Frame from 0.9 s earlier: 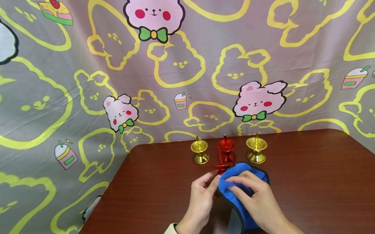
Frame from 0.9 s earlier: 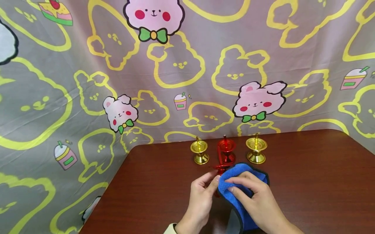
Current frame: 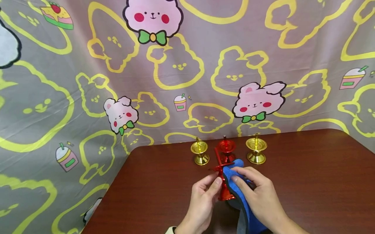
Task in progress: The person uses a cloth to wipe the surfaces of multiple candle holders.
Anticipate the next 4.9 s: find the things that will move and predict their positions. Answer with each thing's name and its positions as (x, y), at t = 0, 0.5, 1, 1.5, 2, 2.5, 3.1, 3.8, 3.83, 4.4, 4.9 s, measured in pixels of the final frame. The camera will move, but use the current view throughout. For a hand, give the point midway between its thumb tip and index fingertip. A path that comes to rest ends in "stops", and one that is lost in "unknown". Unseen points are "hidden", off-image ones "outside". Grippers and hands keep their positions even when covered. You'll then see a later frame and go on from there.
red candle holder: (223, 177) (209, 169) (192, 164) (181, 160) (178, 157) stops
blue and gray cloth: (245, 201) (242, 203) (250, 206) (256, 203) (272, 197) (287, 194) (286, 194) (285, 196) (285, 196) (280, 199) (279, 201)
left hand: (223, 176) (209, 169) (194, 162) (183, 158) (180, 155) (180, 155) (179, 155) (184, 166) (185, 166) (202, 156) (203, 154)
right hand: (232, 174) (230, 192) (246, 190) (265, 187) (293, 176) (313, 173) (314, 174) (310, 177) (310, 177) (300, 182) (297, 187)

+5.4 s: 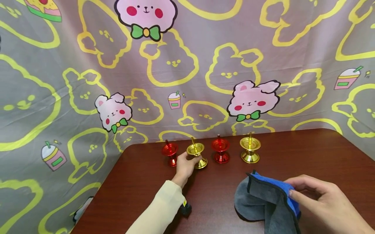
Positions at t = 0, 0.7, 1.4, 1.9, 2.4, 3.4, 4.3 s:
gold candle holder: (197, 155) (216, 180) (227, 194) (229, 195) (230, 196) (228, 191) (236, 207)
blue and gray cloth: (271, 203) (263, 199) (256, 205) (253, 208) (253, 212) (254, 208) (266, 208)
left hand: (200, 156) (220, 181) (232, 196) (235, 195) (237, 198) (233, 192) (238, 204)
right hand: (286, 188) (264, 175) (240, 181) (241, 189) (236, 192) (240, 185) (236, 184)

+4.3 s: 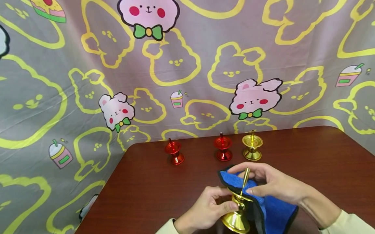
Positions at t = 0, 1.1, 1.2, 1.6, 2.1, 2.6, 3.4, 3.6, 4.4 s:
gold candle holder: (239, 204) (240, 204) (241, 206) (240, 208) (227, 197) (224, 175) (226, 176) stops
blue and gray cloth: (268, 205) (265, 208) (266, 209) (265, 208) (265, 182) (261, 195) (254, 206) stops
left hand: (241, 201) (243, 207) (244, 206) (244, 209) (230, 196) (224, 175) (229, 175) (230, 175) (232, 179)
right hand: (239, 182) (238, 182) (238, 183) (244, 182) (278, 147) (264, 158) (239, 171) (236, 177) (237, 170)

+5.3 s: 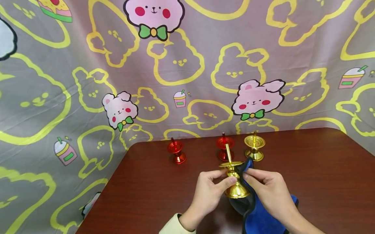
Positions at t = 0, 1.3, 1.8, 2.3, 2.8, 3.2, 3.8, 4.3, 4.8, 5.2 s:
gold candle holder: (233, 175) (223, 168) (221, 169) (219, 165) (223, 168) (222, 167) (224, 166) (222, 168) stops
blue and gray cloth: (260, 209) (253, 208) (252, 207) (256, 209) (259, 209) (257, 208) (253, 202) (251, 202) stops
left hand: (237, 176) (225, 168) (223, 169) (221, 164) (223, 167) (223, 168) (225, 166) (223, 166) stops
right hand: (242, 172) (235, 187) (231, 182) (232, 175) (232, 169) (229, 174) (234, 171) (232, 168) stops

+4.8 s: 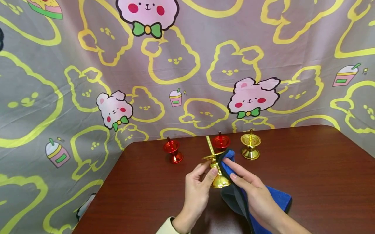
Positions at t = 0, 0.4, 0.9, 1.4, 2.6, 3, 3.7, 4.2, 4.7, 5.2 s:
gold candle holder: (216, 166) (216, 167) (220, 169) (221, 170) (219, 172) (218, 173) (217, 173) (219, 174) (220, 176) (222, 168)
blue and gray cloth: (246, 200) (245, 200) (251, 207) (255, 208) (249, 208) (248, 209) (251, 209) (251, 209) (252, 210) (248, 207)
left hand: (217, 164) (216, 165) (221, 168) (222, 168) (224, 169) (223, 169) (218, 171) (217, 172) (219, 172) (219, 166)
right hand: (225, 166) (226, 166) (228, 168) (228, 169) (225, 177) (225, 175) (224, 173) (226, 174) (226, 175) (230, 169)

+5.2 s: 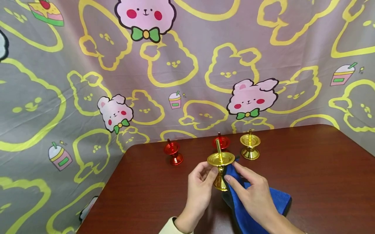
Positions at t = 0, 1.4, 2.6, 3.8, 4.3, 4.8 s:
gold candle holder: (221, 168) (220, 175) (224, 174) (222, 178) (223, 180) (223, 171)
left hand: (219, 167) (219, 177) (225, 173) (224, 174) (223, 175) (221, 171)

